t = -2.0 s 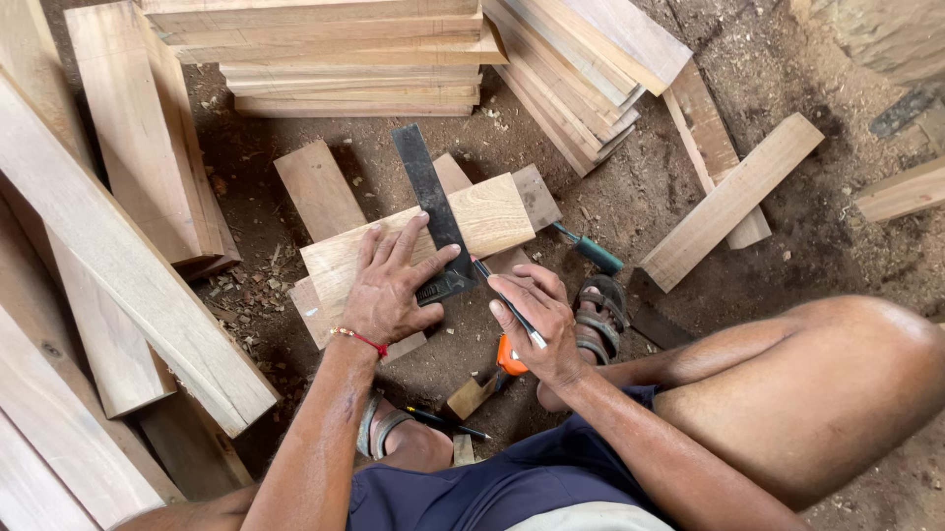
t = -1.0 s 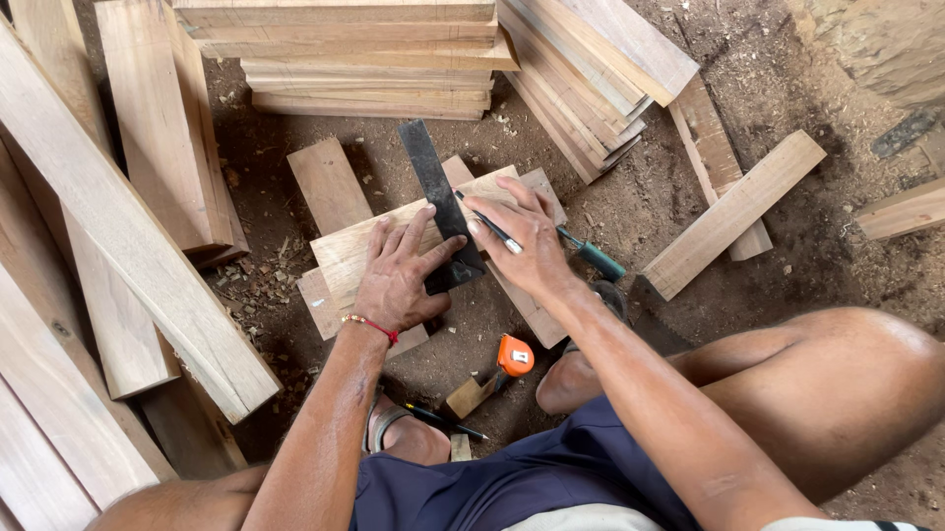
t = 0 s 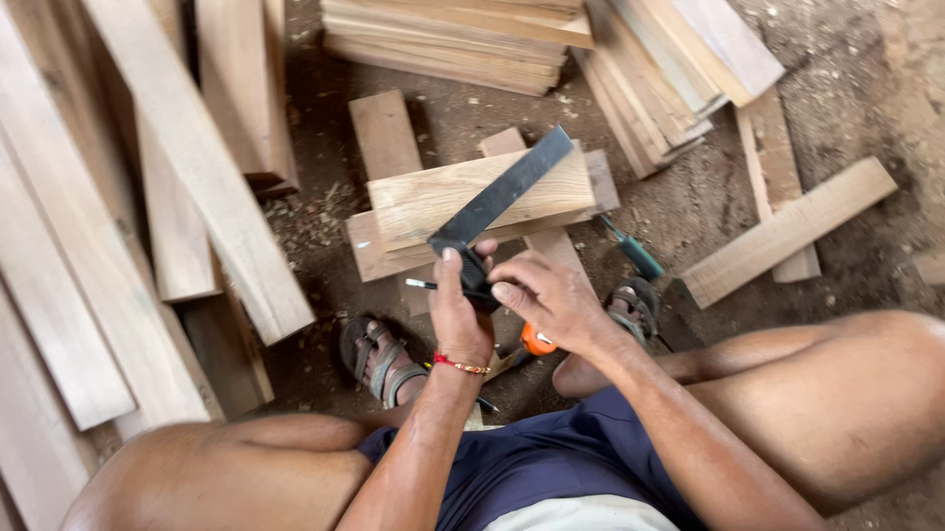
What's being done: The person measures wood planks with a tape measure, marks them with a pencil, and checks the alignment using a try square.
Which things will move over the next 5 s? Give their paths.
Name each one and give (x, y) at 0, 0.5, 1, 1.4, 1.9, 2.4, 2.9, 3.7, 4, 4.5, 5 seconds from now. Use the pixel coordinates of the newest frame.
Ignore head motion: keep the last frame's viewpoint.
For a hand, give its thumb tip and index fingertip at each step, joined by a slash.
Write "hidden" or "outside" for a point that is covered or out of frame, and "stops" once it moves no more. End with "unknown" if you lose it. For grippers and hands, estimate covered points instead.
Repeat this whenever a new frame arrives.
black try square: (487, 209) (459, 207) (451, 201) (450, 197) (447, 200) (449, 207) (419, 204) (239, 233) (234, 231) (290, 205) (296, 204)
black pencil with white end: (436, 286) (397, 257) (324, 248) (354, 230) (409, 224) (416, 257) (416, 280) (298, 290) (304, 289) (339, 277) (344, 276)
short pale wood plank: (481, 196) (481, 196) (481, 196) (481, 196) (481, 196) (481, 196) (481, 196) (470, 168) (533, 139) (527, 182) (516, 203)
left hand: (448, 254)/(464, 249) (410, 243)/(411, 268) (325, 210)/(355, 217) (369, 211)/(372, 200) (418, 222)/(407, 190) (426, 252)/(424, 226) (437, 240)/(435, 230) (258, 245)/(270, 240) (270, 237)/(279, 242) (323, 228)/(324, 214) (331, 227)/(332, 215)
right hand: (497, 293)/(498, 278) (498, 272)/(493, 231) (502, 267)/(490, 229) (503, 266)/(491, 229) (505, 266)/(492, 231) (506, 271)/(493, 238) (465, 265)/(466, 231) (456, 224)/(470, 123) (579, 133)/(579, 119) (570, 186)/(566, 180) (549, 220)/(554, 246)

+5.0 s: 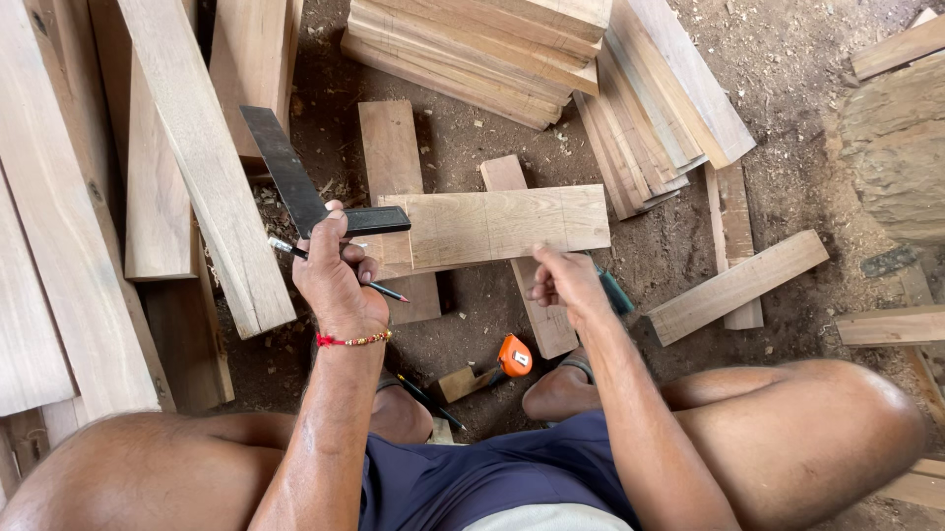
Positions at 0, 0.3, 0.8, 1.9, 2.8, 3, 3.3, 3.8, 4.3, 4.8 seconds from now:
black try square: (301, 189) (301, 195) (321, 185) (153, 202) (294, 183) (247, 202) (313, 179) (494, 228) (508, 208) (500, 204)
black pencil with white end: (338, 270) (335, 265) (350, 229) (179, 273) (310, 235) (274, 234) (329, 244) (469, 265) (361, 217) (406, 209)
short pale wood plank: (508, 226) (507, 225) (504, 206) (536, 164) hidden hidden hidden hidden hidden hidden
short wood plank with grey stain: hidden hidden hidden (363, 210) (446, 186) (473, 199) (477, 202) (502, 212) stops
left hand: (336, 218)/(335, 206) (337, 209)/(333, 216) (377, 193)/(341, 195) (251, 243)/(182, 193) (349, 207)/(315, 200) (298, 188)/(271, 194) (369, 205)/(344, 212) (502, 271)/(496, 268) (297, 192)/(378, 200) (415, 198)/(422, 179)
right hand: (538, 246)/(537, 271) (507, 267)/(522, 202) (518, 256)/(485, 172) (535, 227)/(565, 138) (475, 262)/(460, 150) (482, 269)/(482, 168) (489, 234)/(491, 189) (523, 294)/(523, 262) (533, 281)/(534, 248) (527, 280)/(530, 247)

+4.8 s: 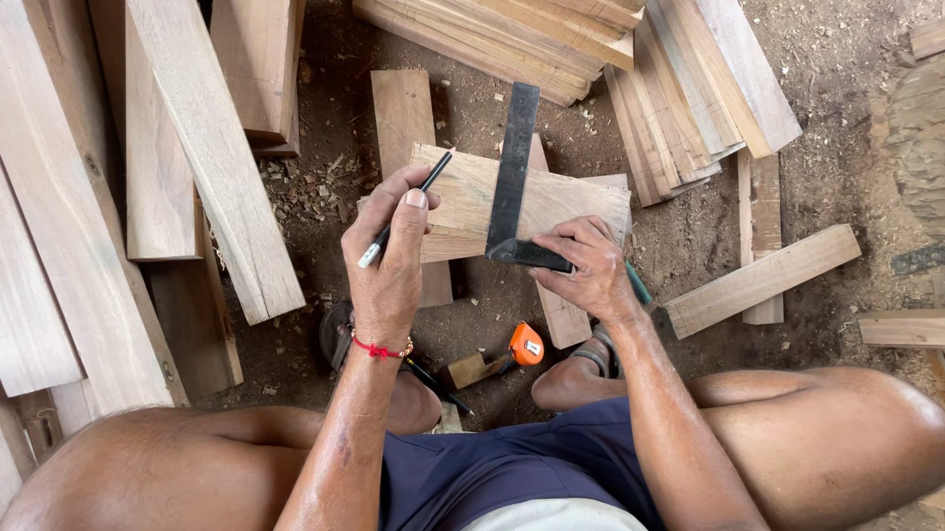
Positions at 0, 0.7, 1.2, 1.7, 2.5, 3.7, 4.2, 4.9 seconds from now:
black try square: (509, 195) (503, 192) (502, 191) (498, 193) (494, 199) (539, 206) (559, 191) (561, 184)
black pencil with white end: (406, 207) (428, 217) (435, 222) (456, 205) (429, 277) (663, 266) (671, 287) (629, 284)
left hand: (415, 195)/(424, 173) (442, 208)/(446, 191) (449, 213)/(451, 196) (468, 211)/(466, 178) (449, 281)/(438, 299) (505, 292)/(545, 257) (519, 270)/(560, 241) (519, 273)/(564, 238)
right hand: (534, 275)/(539, 241) (527, 277)/(530, 241) (525, 278)/(528, 241) (525, 276)/(527, 243) (518, 279)/(523, 244) (637, 272)/(620, 285) (669, 276)/(635, 280) (615, 268)/(610, 264)

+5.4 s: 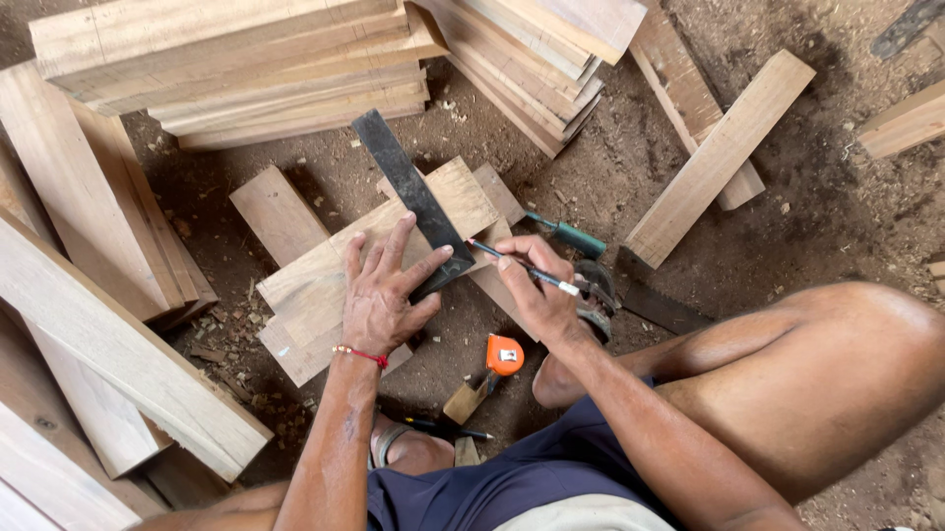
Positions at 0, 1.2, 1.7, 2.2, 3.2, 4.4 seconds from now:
black try square: (421, 201) (412, 203) (576, 206) (612, 178) (391, 251) (390, 247)
black pencil with white end: (524, 267) (481, 238) (603, 268) (619, 268) (479, 299) (503, 320)
short wood plank with grey stain: (380, 248) (380, 248) (394, 244) (343, 231) (391, 262) (391, 262)
left hand: (432, 301)/(447, 252) (436, 300)/(445, 250) (422, 289)/(368, 203) (358, 259)/(335, 247) (418, 353)/(427, 299) (404, 344)/(417, 293)
right hand: (502, 258)/(499, 252) (474, 252)/(473, 260) (584, 248)/(574, 256) (616, 233)/(600, 240) (449, 297)/(441, 313) (486, 315)/(479, 302)

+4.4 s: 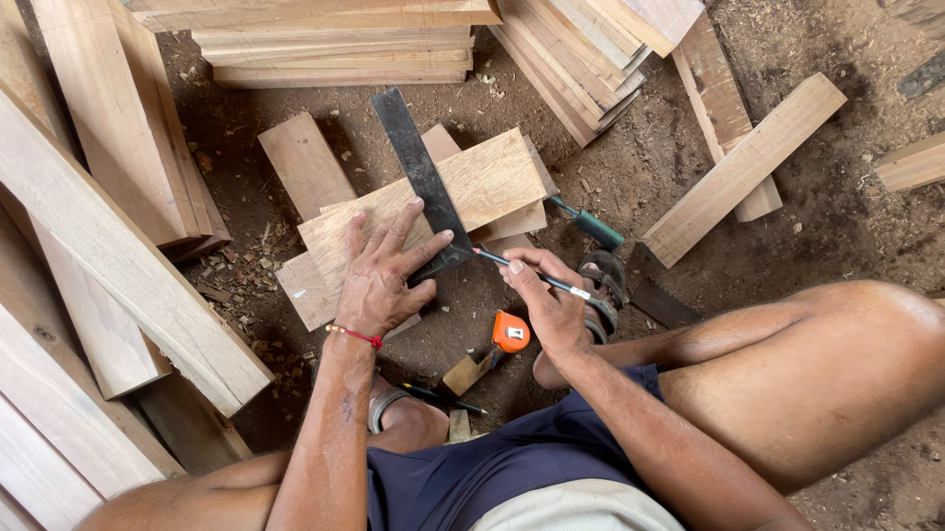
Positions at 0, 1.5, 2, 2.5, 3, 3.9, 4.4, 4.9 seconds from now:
black try square: (428, 189) (427, 187) (445, 175) (481, 163) (481, 161) (476, 160) (410, 200) (407, 218)
black pencil with white end: (532, 274) (478, 198) (583, 239) (592, 243) (577, 240) (574, 236) (408, 287) (423, 298)
left hand: (427, 289)/(449, 238) (424, 284)/(449, 237) (442, 275)/(467, 225) (476, 261)/(503, 212) (479, 262)/(504, 212) (469, 254)/(500, 207) (420, 245)/(415, 245) (428, 280)/(435, 305)
right hand: (517, 266)/(509, 256) (459, 204)/(459, 183) (563, 236)/(564, 220) (571, 245)/(571, 228) (560, 243)/(561, 221) (554, 243)/(554, 227) (440, 317)/(454, 303) (450, 290)/(443, 264)

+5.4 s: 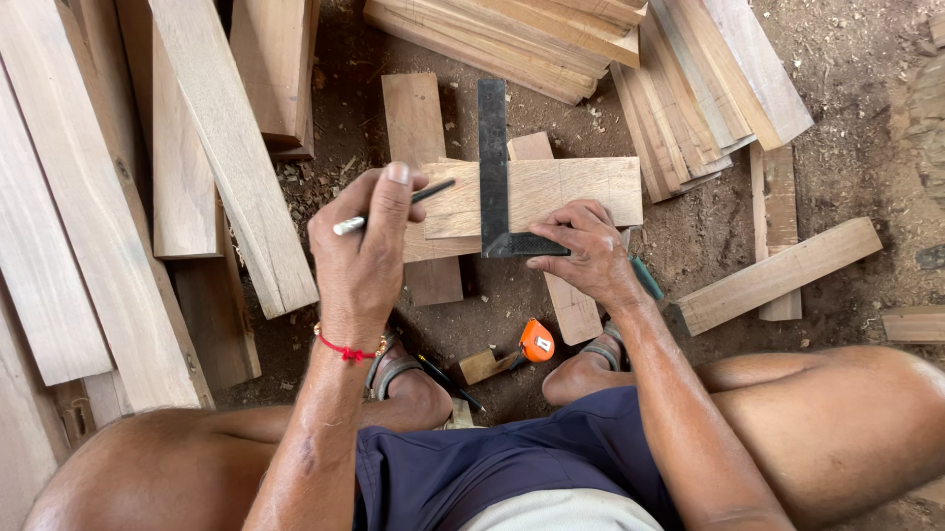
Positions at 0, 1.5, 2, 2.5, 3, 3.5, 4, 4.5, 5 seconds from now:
black try square: (495, 189) (488, 193) (488, 191) (492, 195) (451, 333) (466, 329) stops
black pencil with white end: (394, 205) (441, 213) (458, 209) (453, 295) (417, 201) (401, 211) (404, 210) (397, 210) (401, 220)
short wood plank with grey stain: (532, 196) (532, 196) (532, 196) (532, 196) (532, 199) (519, 195) (515, 185) (518, 186) (516, 199)
left hand: (395, 173)/(418, 187) (454, 211)/(450, 185) (466, 216)/(463, 182) (475, 300)/(473, 304) (436, 194)/(431, 220) (426, 220)/(401, 214) (421, 218)/(406, 222) (430, 232)/(416, 207) (432, 230)/(416, 219)
right hand: (532, 274)/(531, 231) (533, 272)/(533, 233) (531, 274)/(531, 234) (528, 276)/(531, 234) (500, 344)/(486, 330) (551, 260)/(557, 265) (637, 220)/(649, 201) (608, 210)/(641, 186) (617, 207)/(623, 192)

